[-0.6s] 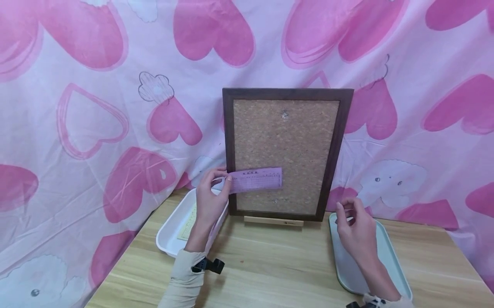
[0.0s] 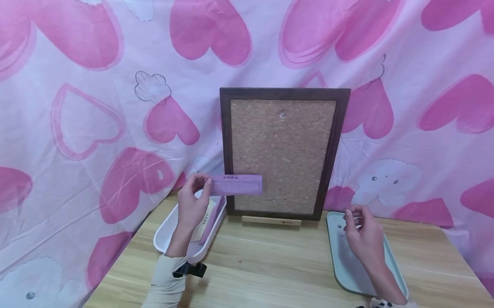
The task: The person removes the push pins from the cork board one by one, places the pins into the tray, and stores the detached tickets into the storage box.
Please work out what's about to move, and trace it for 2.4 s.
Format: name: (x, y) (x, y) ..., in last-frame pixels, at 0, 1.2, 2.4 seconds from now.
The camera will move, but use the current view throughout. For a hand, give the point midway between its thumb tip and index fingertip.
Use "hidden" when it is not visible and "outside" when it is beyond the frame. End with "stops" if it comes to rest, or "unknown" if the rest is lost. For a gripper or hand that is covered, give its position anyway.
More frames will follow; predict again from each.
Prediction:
purple paper ticket: (235, 185) (201, 208) (184, 222)
left hand: (209, 181) (186, 183) (180, 195)
right hand: (349, 214) (353, 220) (352, 231)

